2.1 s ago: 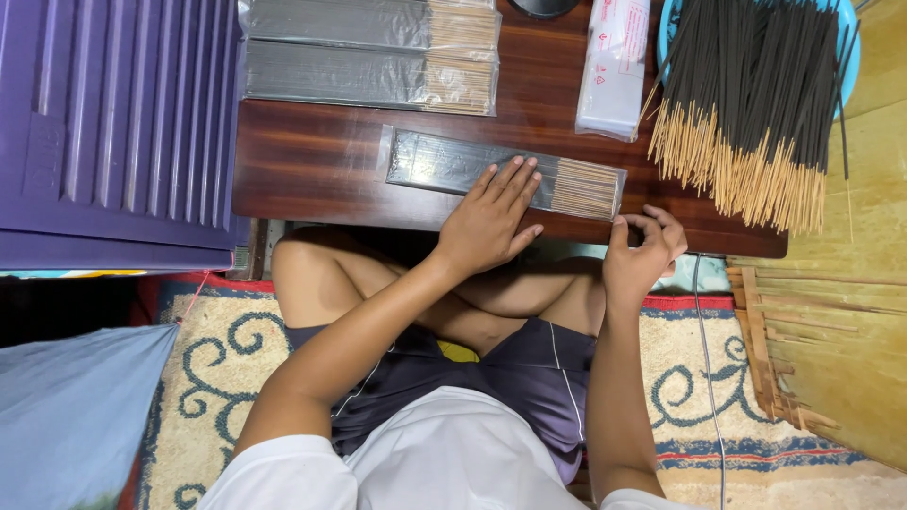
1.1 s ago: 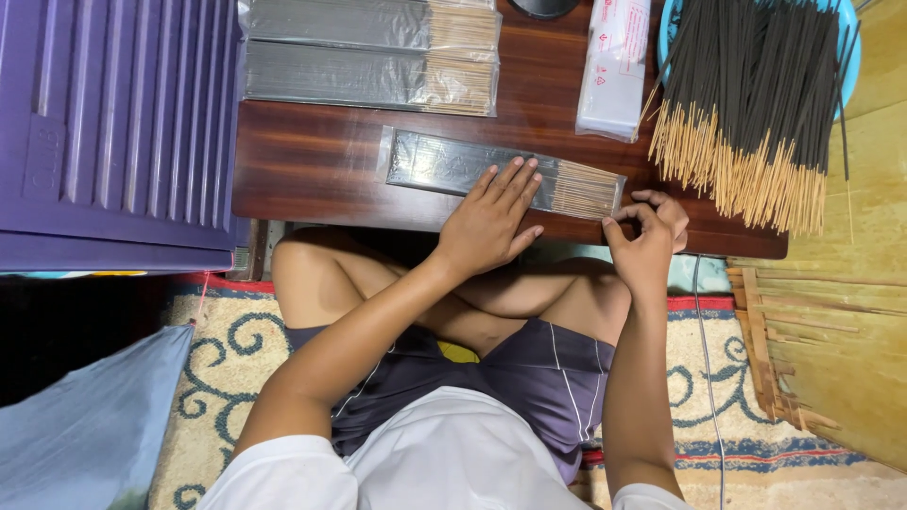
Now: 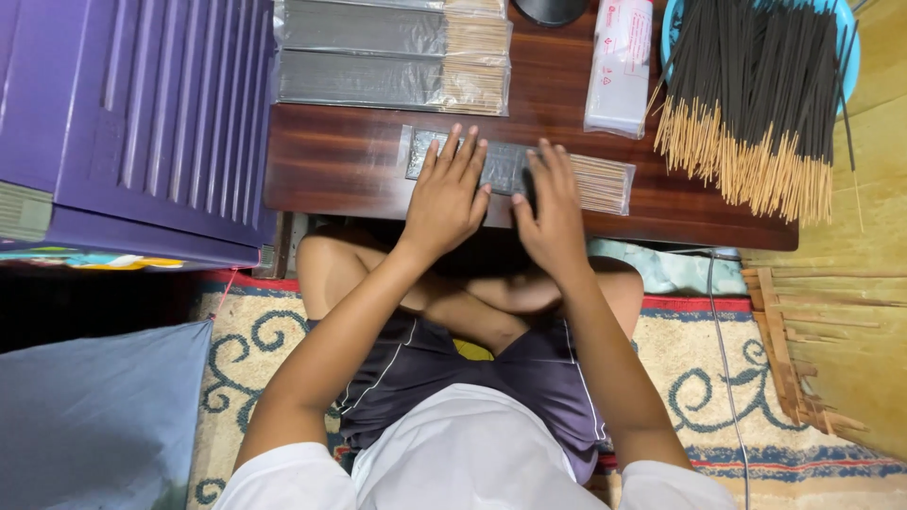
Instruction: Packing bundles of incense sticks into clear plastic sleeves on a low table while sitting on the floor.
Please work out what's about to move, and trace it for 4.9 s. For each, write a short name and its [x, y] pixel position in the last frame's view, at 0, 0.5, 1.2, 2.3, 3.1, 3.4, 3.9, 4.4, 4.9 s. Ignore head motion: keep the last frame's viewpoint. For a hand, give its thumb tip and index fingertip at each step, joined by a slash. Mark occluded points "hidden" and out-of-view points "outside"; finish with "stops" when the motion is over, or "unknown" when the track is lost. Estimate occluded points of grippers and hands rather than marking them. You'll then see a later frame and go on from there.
black incense stick with bamboo handle: hidden hidden hidden hidden hidden hidden [705, 139] [506, 177] [528, 184]
left hand: [489, 186]/[485, 141] [467, 188]/[447, 139] [462, 192]/[453, 146] [577, 188]/[586, 130] [721, 163]/[732, 139] [725, 160]/[734, 141] [686, 163]/[685, 128] [483, 165]/[497, 170] [471, 168]/[480, 168]
right hand: [518, 197]/[528, 153] [528, 202]/[565, 156] [500, 203]/[527, 159] [647, 233]/[676, 211] [729, 171]/[753, 173] [743, 175]/[758, 180] [732, 204]/[732, 209] [602, 192]/[597, 183] [609, 179]/[607, 207]

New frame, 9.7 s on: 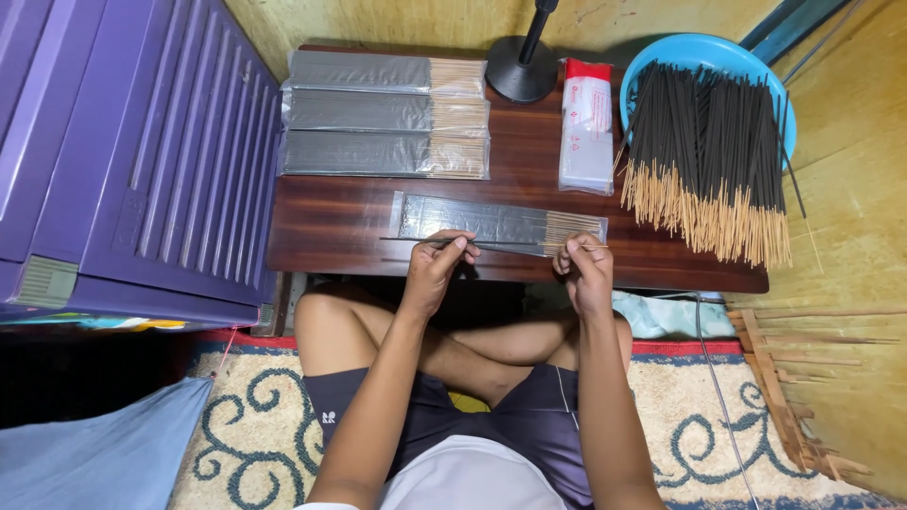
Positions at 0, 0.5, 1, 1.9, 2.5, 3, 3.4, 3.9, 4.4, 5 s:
black incense stick with bamboo handle: [496, 242] [504, 242] [507, 242] [509, 243] [508, 245] [518, 249] [529, 246] [522, 246] [523, 245] [520, 238]
left hand: [466, 238]/[473, 234] [463, 236]/[470, 232] [463, 236]/[470, 233] [463, 237]/[470, 233] [464, 238]/[471, 234] [496, 249]/[502, 244] [517, 246]/[524, 241] [477, 243]/[484, 240] [477, 240]/[484, 236] [467, 233]/[475, 229]
right hand: [573, 237]/[571, 256] [570, 238]/[568, 242] [574, 243]/[573, 245] [574, 241]/[574, 252] [576, 239]/[571, 255] [569, 244]/[569, 251] [573, 241]/[569, 247] [574, 241]/[572, 245] [581, 237]/[576, 252] [659, 249]/[610, 236]

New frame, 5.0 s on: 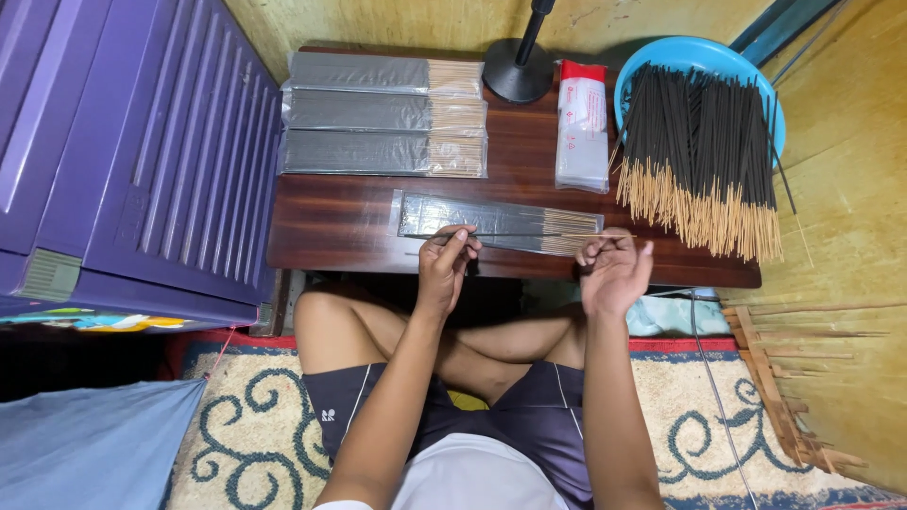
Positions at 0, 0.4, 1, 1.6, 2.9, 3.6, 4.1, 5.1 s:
black incense stick with bamboo handle: [517, 235] [526, 241] [586, 261] [682, 283] [621, 259] [590, 253] [574, 250] [553, 246]
left hand: [465, 230]/[472, 226] [487, 238]/[494, 236] [541, 255]/[548, 250] [552, 245]/[551, 230] [511, 237]/[514, 214] [516, 238]/[507, 205] [513, 236]/[505, 207] [508, 234]/[505, 205]
right hand: [654, 245]/[606, 233] [603, 253]/[615, 244] [562, 262]/[562, 258] [667, 278]/[664, 269] [630, 261]/[626, 257] [615, 261]/[612, 255] [610, 259]/[607, 253] [623, 260]/[623, 256]

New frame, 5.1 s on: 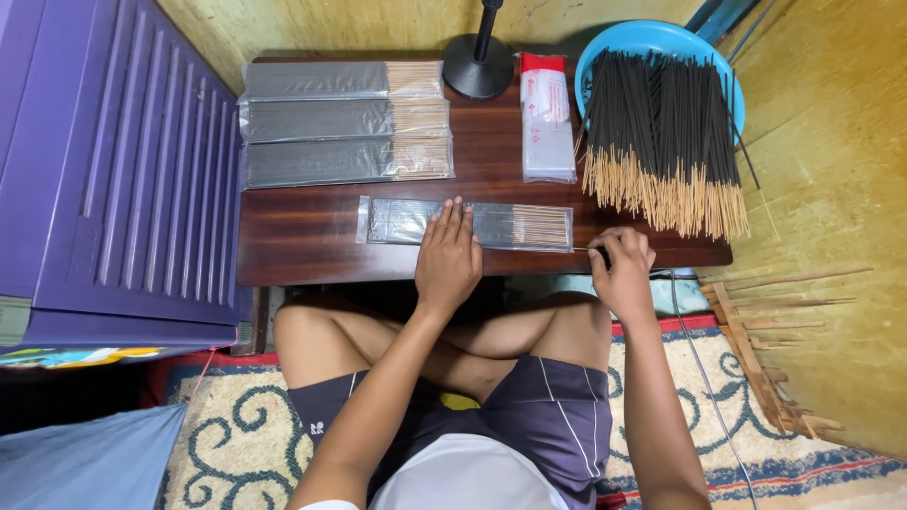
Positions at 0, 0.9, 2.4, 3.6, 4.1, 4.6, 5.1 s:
left hand: [473, 237]/[469, 209] [473, 237]/[468, 209] [473, 241]/[467, 212] [425, 246]/[410, 219] [432, 247]/[425, 215] [446, 242]/[434, 210] [617, 212]/[628, 188]
right hand: [590, 253]/[590, 249] [568, 260]/[589, 241] [556, 269]/[569, 250] [494, 256]/[510, 225] [472, 258]/[486, 221] [551, 263]/[576, 231] [647, 223]/[670, 213]

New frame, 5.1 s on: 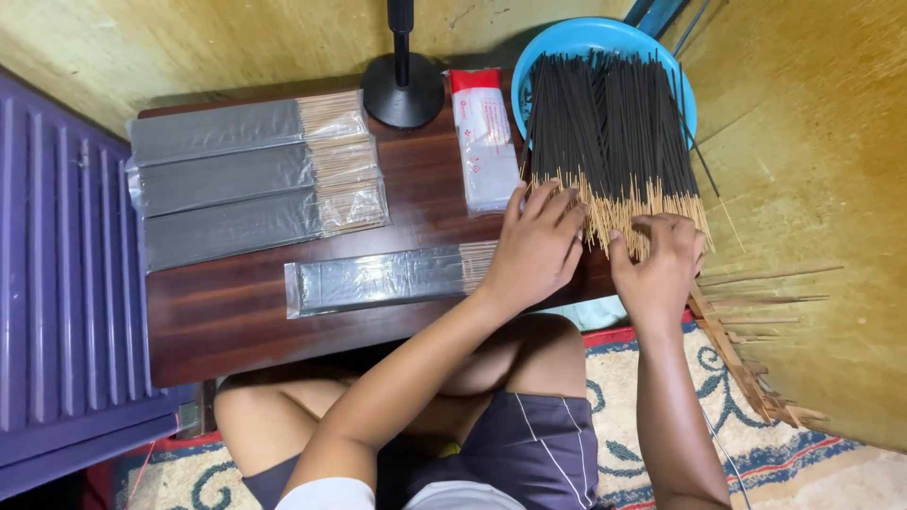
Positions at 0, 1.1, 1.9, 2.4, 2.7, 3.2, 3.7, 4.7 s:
black incense stick with bamboo handle: hidden [535, 226] [428, 286] stops
left hand: [577, 238]/[585, 209] [452, 243]/[457, 222] [347, 295]/[357, 289] [355, 296]/[364, 290] stops
right hand: [611, 237]/[633, 225] [588, 298]/[586, 303] [545, 253]/[553, 284] [541, 266]/[548, 281] [543, 255]/[554, 288] [541, 256]/[555, 286] [543, 256]/[552, 281] [546, 266]/[554, 281]

